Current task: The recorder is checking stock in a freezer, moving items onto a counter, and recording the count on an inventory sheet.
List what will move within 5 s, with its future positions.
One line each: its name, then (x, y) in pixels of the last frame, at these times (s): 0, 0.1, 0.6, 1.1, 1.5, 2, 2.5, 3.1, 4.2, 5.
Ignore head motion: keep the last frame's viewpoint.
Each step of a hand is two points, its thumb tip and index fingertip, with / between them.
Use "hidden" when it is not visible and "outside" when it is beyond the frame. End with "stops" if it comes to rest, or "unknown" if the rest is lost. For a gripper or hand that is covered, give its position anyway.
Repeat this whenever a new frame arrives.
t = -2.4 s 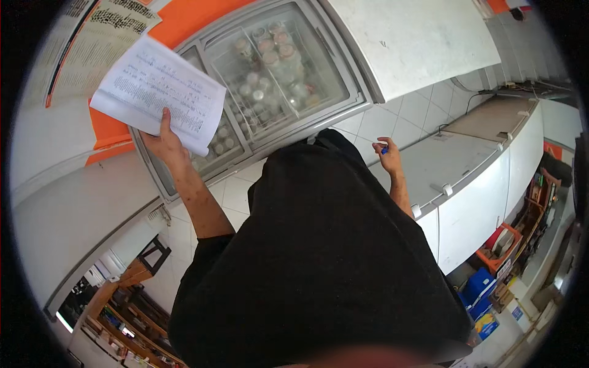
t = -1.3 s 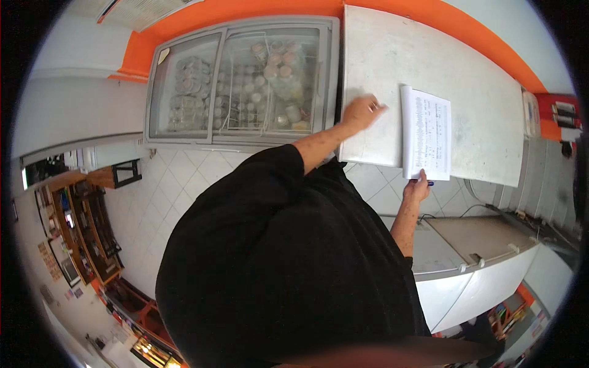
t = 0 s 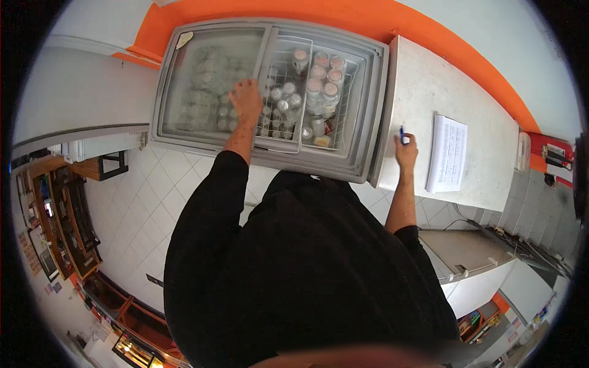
blue pen: (402, 135) (421, 135) (445, 139) (446, 145) stops
shrink-wrapped six-pack of cans: (325, 75) (325, 75) (325, 75) (325, 75) (325, 75) (325, 75) (326, 73) (381, 73) (433, 81) (433, 81)
shrink-wrapped six-pack of cans: hidden hidden hidden hidden hidden hidden hidden (324, 82) (322, 86) (483, 106)
left hand: (256, 93)/(255, 84) (257, 95)/(254, 86) (320, 158)/(314, 151) (324, 159)/(313, 157) (322, 161)/(313, 158) (325, 162)/(319, 154) (311, 152)/(308, 144) (282, 156)/(278, 149) (235, 198)/(228, 192) (298, 162)/(293, 154)
right hand: (396, 136)/(404, 135) (413, 136)/(421, 134) (445, 139)/(447, 137) (341, 138)/(338, 134) (317, 157)/(319, 158) (318, 160)/(323, 161) (329, 92)/(331, 103) (411, 92)/(397, 88) (327, 96)/(327, 102) (496, 135)/(489, 127)

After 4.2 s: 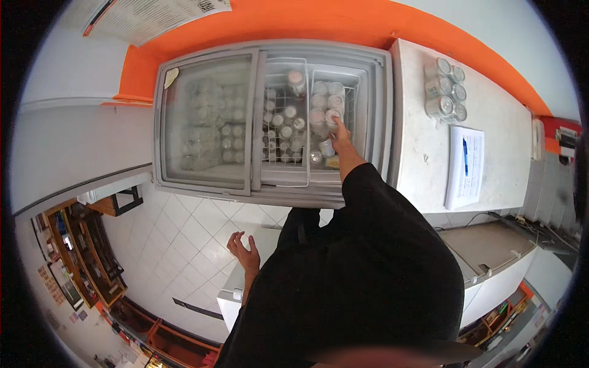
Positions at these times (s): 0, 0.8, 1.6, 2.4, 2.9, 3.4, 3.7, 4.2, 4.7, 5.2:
shrink-wrapped six-pack of cans: (445, 89) (445, 89) (445, 89) (445, 89) (445, 89) (444, 91) (444, 89) (457, 80) stops
shrink-wrapped six-pack of cans: (327, 106) (500, 114) (478, 97) stops
shrink-wrapped six-pack of cans: hidden (325, 112) (325, 112) (330, 110) (385, 141) (506, 126) (491, 112) (489, 103) (496, 112) (496, 112)
left hand: (250, 236)/(242, 231) (310, 196)/(303, 189) (291, 232)/(281, 229) (257, 248)/(246, 243) (273, 182)/(262, 177) (421, 117)/(408, 90) (425, 116)/(413, 84) (446, 103)/(428, 73) (308, 187)/(295, 181) (306, 184)/(293, 172)
right hand: (334, 116)/(334, 121) (515, 144)/(507, 133) (340, 127)/(335, 123) (322, 117)/(327, 125) (421, 159)/(405, 152) (513, 147)/(504, 138) (499, 133)/(491, 127) (498, 109)/(492, 104) (442, 150)/(444, 138) (321, 144)/(330, 137)

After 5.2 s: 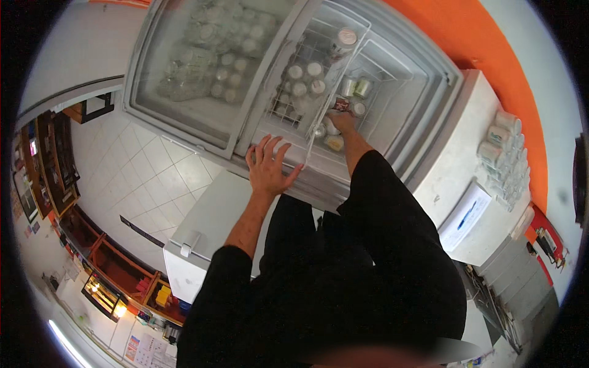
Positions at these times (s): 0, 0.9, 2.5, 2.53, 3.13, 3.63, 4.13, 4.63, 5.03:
yellow and white can: (331, 124) (454, 161) (454, 165) (454, 165) (454, 165) (460, 168) (518, 192) stops
yellow and white can: (334, 143) (334, 143) (463, 169) (491, 176) (509, 174) (514, 184) stops
left hand: (300, 164)/(289, 145) (282, 150)/(275, 139) (271, 159)/(266, 153) (273, 156)/(268, 149) (277, 147)/(270, 140) (283, 149)/(279, 144) (281, 149)/(275, 144) (285, 152)/(278, 147) (286, 165)/(281, 158)
right hand: (327, 116)/(339, 111) (458, 184)/(469, 158) (454, 184)/(477, 168) (477, 190)/(498, 176) (516, 183)/(517, 163) (456, 175)/(472, 167) (512, 194)/(525, 193) (451, 158)/(459, 151) (328, 124)/(342, 114)

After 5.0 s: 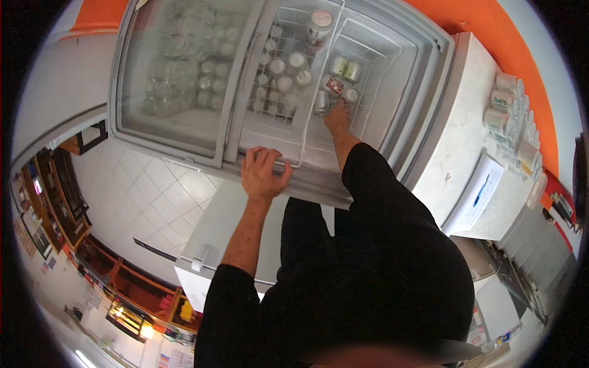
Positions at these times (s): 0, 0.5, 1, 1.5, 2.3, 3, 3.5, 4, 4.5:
red and white can: (339, 108) (360, 102) (492, 77) (497, 82) stops
red and white can: (351, 96) (351, 96) (351, 96) (355, 94) (342, 88) (489, 107) stops
right hand: (327, 114)/(340, 101) (354, 109)/(377, 91) (487, 66)/(509, 72) (352, 87)/(356, 86) (347, 87)/(348, 87) (474, 108)/(491, 94) (345, 83)/(355, 77) (334, 85)/(335, 75) (325, 81)/(319, 66)

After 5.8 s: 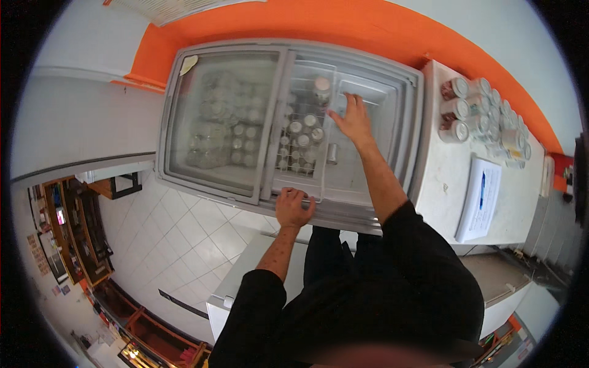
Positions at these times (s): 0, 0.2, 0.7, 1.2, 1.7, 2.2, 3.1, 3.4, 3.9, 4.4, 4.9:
red and white can: (322, 88) (327, 84) (336, 83) (324, 98) (311, 116) (451, 160) (457, 154) stops
silver can: (332, 154) (332, 154) (332, 154) (332, 154) (332, 154) (332, 154) (330, 154) (347, 121) (346, 143) stops
left hand: (309, 198)/(304, 197) (315, 199)/(310, 198) (322, 203)/(317, 200) (313, 201)/(308, 199) (307, 195)/(303, 195) (301, 190)/(297, 191) (308, 204)/(304, 203) (306, 202)/(303, 200) (304, 187)/(298, 182) (435, 237)/(432, 234) (414, 261)/(399, 267)
right hand: (332, 110)/(349, 94) (315, 92)/(330, 77) (321, 97)/(329, 76) (309, 105)/(309, 89) (316, 128)/(316, 114) (449, 159)/(463, 136) (325, 151)/(339, 152) (339, 119)/(348, 117) (417, 243)/(418, 240) (444, 262)/(429, 267) (512, 260)/(493, 270)

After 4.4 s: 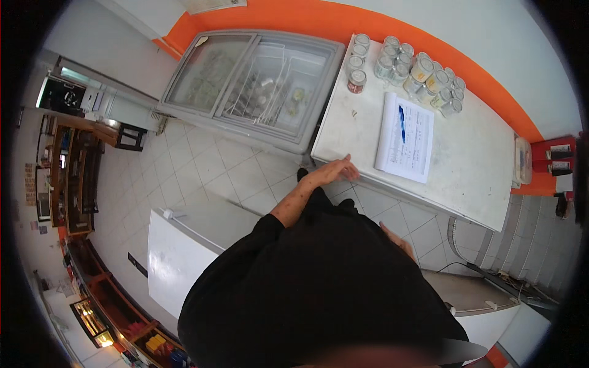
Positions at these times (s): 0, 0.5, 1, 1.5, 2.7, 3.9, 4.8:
blue pen: (402, 123) (402, 123) (395, 118) (381, 200) (440, 153) (434, 150) (444, 152)
left hand: (341, 152)/(347, 161) (327, 185)/(323, 209) (309, 209)/(301, 214) (375, 134)/(390, 145) (398, 108)/(399, 106) (404, 106)/(398, 106) (414, 110)/(408, 109)
right hand: (382, 219)/(369, 230) (434, 153)/(419, 182) (401, 127)/(406, 127) (379, 205)/(379, 208) (429, 147)/(433, 150) (433, 151)/(431, 158) (443, 148)/(443, 159)

